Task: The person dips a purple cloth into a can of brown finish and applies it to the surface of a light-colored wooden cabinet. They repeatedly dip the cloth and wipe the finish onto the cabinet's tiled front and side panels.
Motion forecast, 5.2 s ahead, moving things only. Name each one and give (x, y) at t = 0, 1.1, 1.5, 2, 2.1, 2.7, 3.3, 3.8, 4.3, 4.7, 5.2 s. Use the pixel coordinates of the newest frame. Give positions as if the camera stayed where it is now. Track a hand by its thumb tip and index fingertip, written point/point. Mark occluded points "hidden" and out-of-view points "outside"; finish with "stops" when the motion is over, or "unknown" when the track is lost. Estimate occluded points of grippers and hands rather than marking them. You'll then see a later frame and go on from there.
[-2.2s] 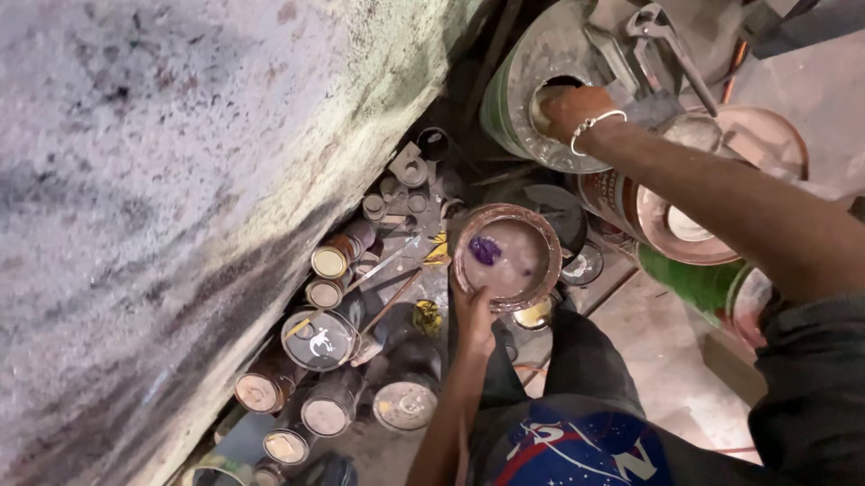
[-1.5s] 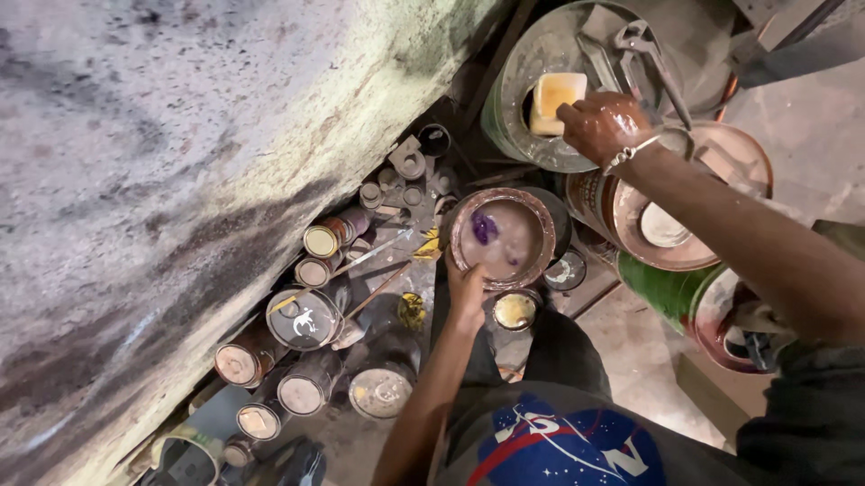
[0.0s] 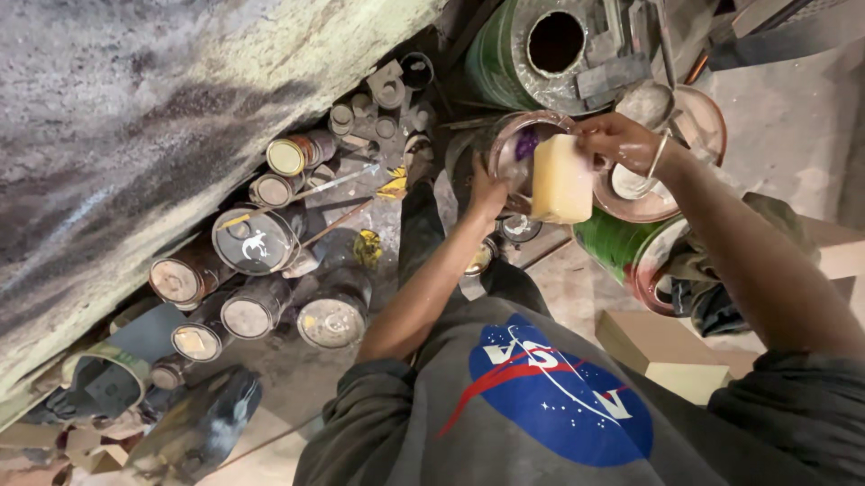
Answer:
can of brown finish: (524, 155) (546, 172) (546, 161) (545, 164) (545, 164) (526, 166) (525, 181) (516, 183) (517, 191) stops
purple cloth: (526, 143) hidden hidden hidden hidden (523, 157) (521, 178) (514, 178) (519, 187) stops
yellowish plastic scoop: (561, 180) (602, 185) (571, 207) (588, 218) (592, 213) (584, 38) (560, 29) (578, 33) hidden hidden hidden
left hand: (510, 184)/(480, 154) (523, 188)/(488, 157) (524, 184)/(487, 158) (517, 186)/(492, 156) (517, 184)/(484, 152) (501, 184)/(468, 163) (500, 200)/(480, 169) (492, 205)/(469, 175) (493, 209)/(471, 175) (495, 215)/(476, 180) (492, 209)/(472, 173)
right hand: (582, 150)/(573, 154) (614, 142)/(612, 154) (572, 178)/(577, 178) (611, 245)/(608, 233) (610, 249)/(605, 236) (597, 67)/(599, 63) (619, 140)/(619, 120) (591, 56)/(592, 42) (600, 84)/(607, 64) (619, 204)/(632, 154) (622, 198)/(630, 152)

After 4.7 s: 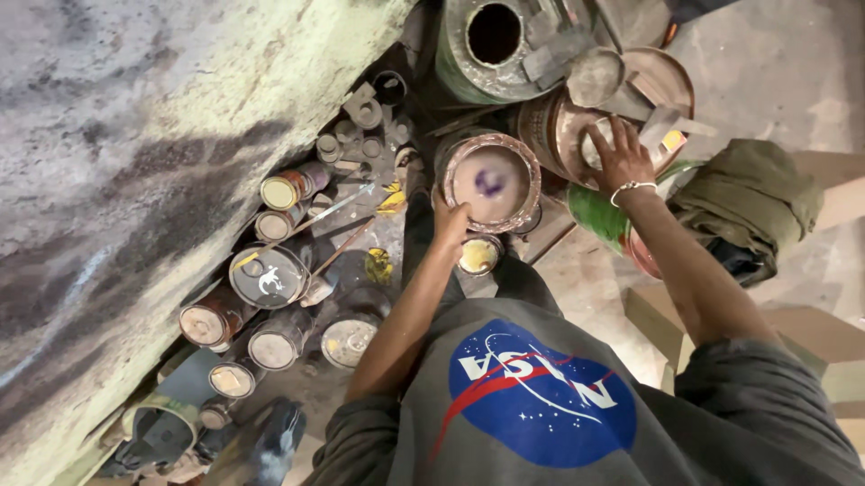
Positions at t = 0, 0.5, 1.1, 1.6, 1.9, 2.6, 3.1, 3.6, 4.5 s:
can of brown finish: (492, 182) (488, 186) (482, 182) (477, 179) (477, 174) (532, 190) (603, 291) (643, 374) (776, 449)
purple cloth: (489, 182) (492, 182) (489, 182) (477, 182) (482, 176) (548, 233) (600, 278) hidden hidden
small round gray lid: (596, 77) (596, 77) (596, 72) (491, 31) stops
left hand: (468, 211)/(446, 181) (466, 206)/(441, 175) (460, 207)/(433, 186) (457, 201)/(428, 176) (454, 202)/(427, 179) (503, 213)/(486, 177) (573, 289)/(575, 243) (635, 361)/(641, 339) (773, 440)/(773, 415)
right hand: (592, 178)/(593, 127) (593, 171)/(590, 124) (575, 108)/(596, 31) (482, 67)/outside (477, 69)/outside (537, 229)/(523, 179) (596, 286)/(601, 286) (630, 353)/(630, 345) (745, 424)/(744, 419)

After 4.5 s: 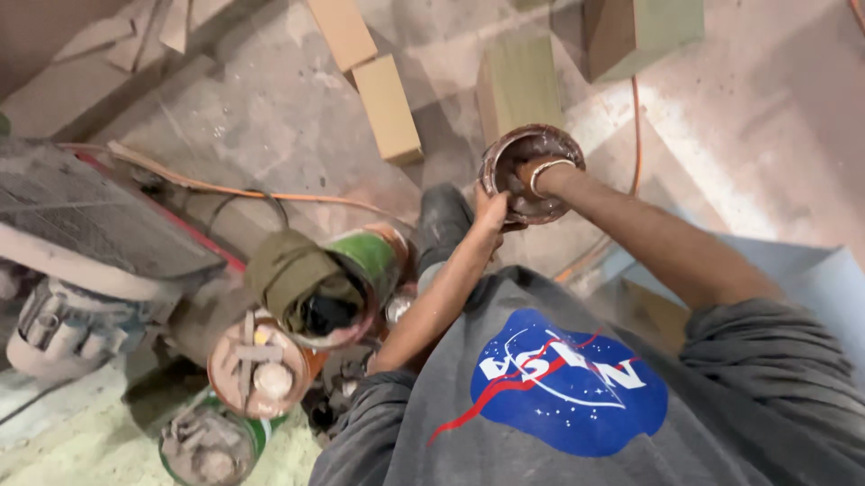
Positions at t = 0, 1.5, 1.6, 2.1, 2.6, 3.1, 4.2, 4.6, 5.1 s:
can of brown finish: (532, 174) outside outside outside outside outside hidden hidden hidden
left hand: (514, 192)/(497, 176) outside outside outside outside outside unknown
right hand: (517, 195)/(522, 180) outside outside outside outside outside unknown

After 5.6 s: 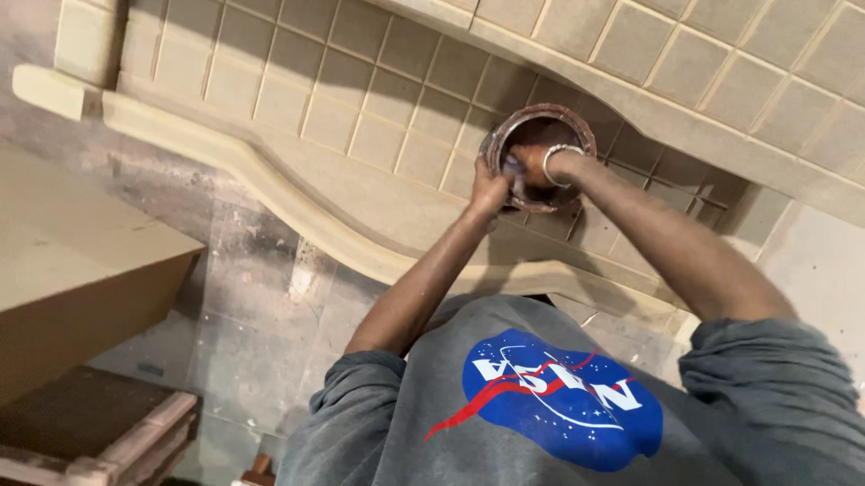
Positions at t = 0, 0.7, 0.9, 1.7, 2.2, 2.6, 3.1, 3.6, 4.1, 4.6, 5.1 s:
can of brown finish: (539, 159) (546, 181) (545, 180) (540, 172) (541, 166) (537, 167) (535, 169) (538, 173) (539, 177) (538, 187) (534, 220)
purple cloth: (514, 167) (520, 154) (522, 149) (512, 160) (541, 154) (533, 156) (523, 158) (524, 144) (522, 150) (524, 161) (525, 152)
left hand: (511, 173)/(494, 151) (480, 184)/(479, 175) (482, 185)/(485, 178) (483, 179)/(486, 174) (494, 136)/(488, 127) (489, 143)/(483, 129) (489, 144)/(482, 131) (489, 136)/(495, 132) (497, 129)/(506, 156) (511, 138)/(512, 161) (507, 153)/(519, 150)
right hand: (521, 180)/(513, 165) (531, 170)/(532, 142) (523, 159)/(536, 142) (511, 164)/(527, 159) (540, 149)/(530, 122) (523, 153)/(535, 144) (527, 160)/(514, 143) (520, 158)/(535, 142) (523, 149)/(529, 139) (533, 166)/(521, 151) (525, 154)/(530, 140)

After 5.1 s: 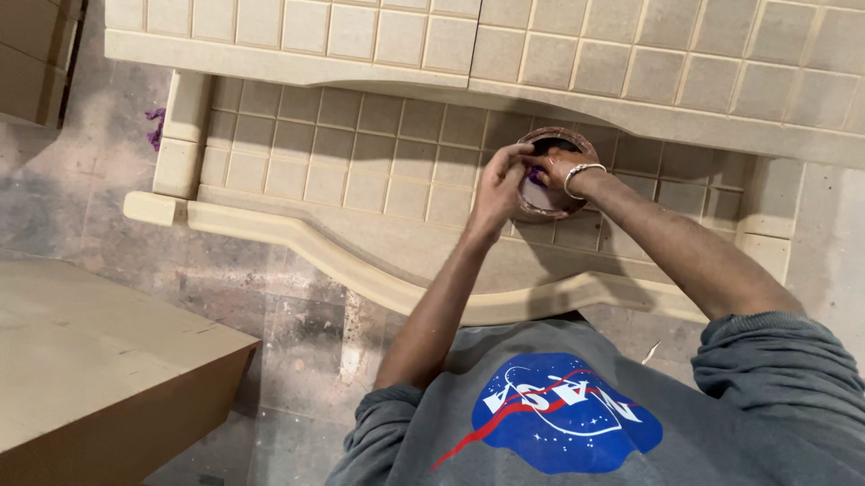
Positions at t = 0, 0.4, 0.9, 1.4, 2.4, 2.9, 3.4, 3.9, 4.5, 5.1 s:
left hand: (519, 161)/(529, 156) (557, 270)/(603, 188) (494, 334)/(513, 280) (462, 269)/(473, 234) (391, 170)/(408, 145) (402, 41)/(427, 32) (511, 178)/(515, 172) (503, 177)/(504, 170) (510, 175)/(512, 167) (509, 171)/(513, 166)

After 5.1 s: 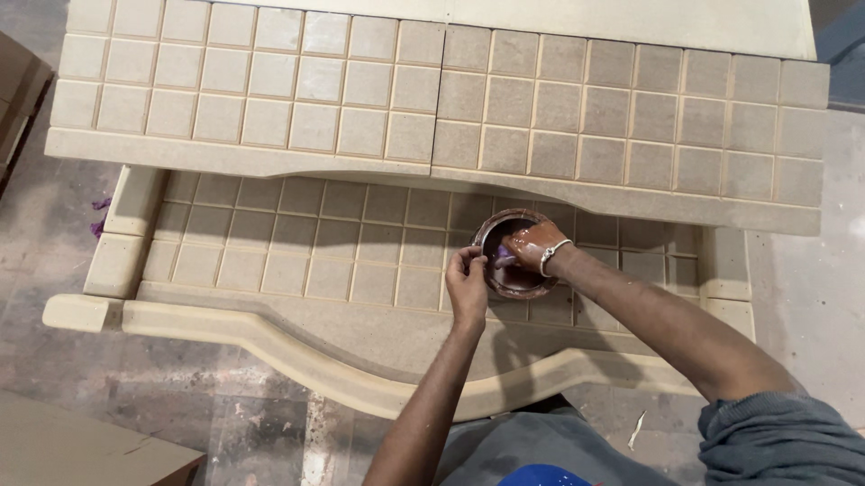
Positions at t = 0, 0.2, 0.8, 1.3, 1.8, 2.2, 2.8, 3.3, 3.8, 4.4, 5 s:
purple cloth: (506, 254) (504, 254) (532, 254) (518, 251) (518, 276) (565, 275) (790, 267) (825, 212) hidden hidden (783, 165)
grid-patterned wooden cabinet door: (630, 126) (630, 126) (630, 126) (630, 126) (630, 126) (630, 126) (615, 130) (717, 99) (730, 81) (748, 79) (736, 80)
left hand: (478, 257)/(481, 251) (477, 256)/(481, 250) (481, 254)/(481, 248) (481, 259)/(483, 251) (481, 263)/(483, 254) (548, 251)/(551, 241) (735, 231)/(781, 192) (854, 129)/outside outside outside outside
right hand: (503, 259)/(515, 247) (505, 252)/(513, 246) (527, 242)/(511, 242) (527, 256)/(511, 243) (526, 291)/(518, 274) (578, 266)/(563, 255) (813, 274)/(787, 250) (838, 213)/(822, 196) (780, 143)/(793, 129) (800, 132)/(814, 114) (782, 177)/(785, 163)

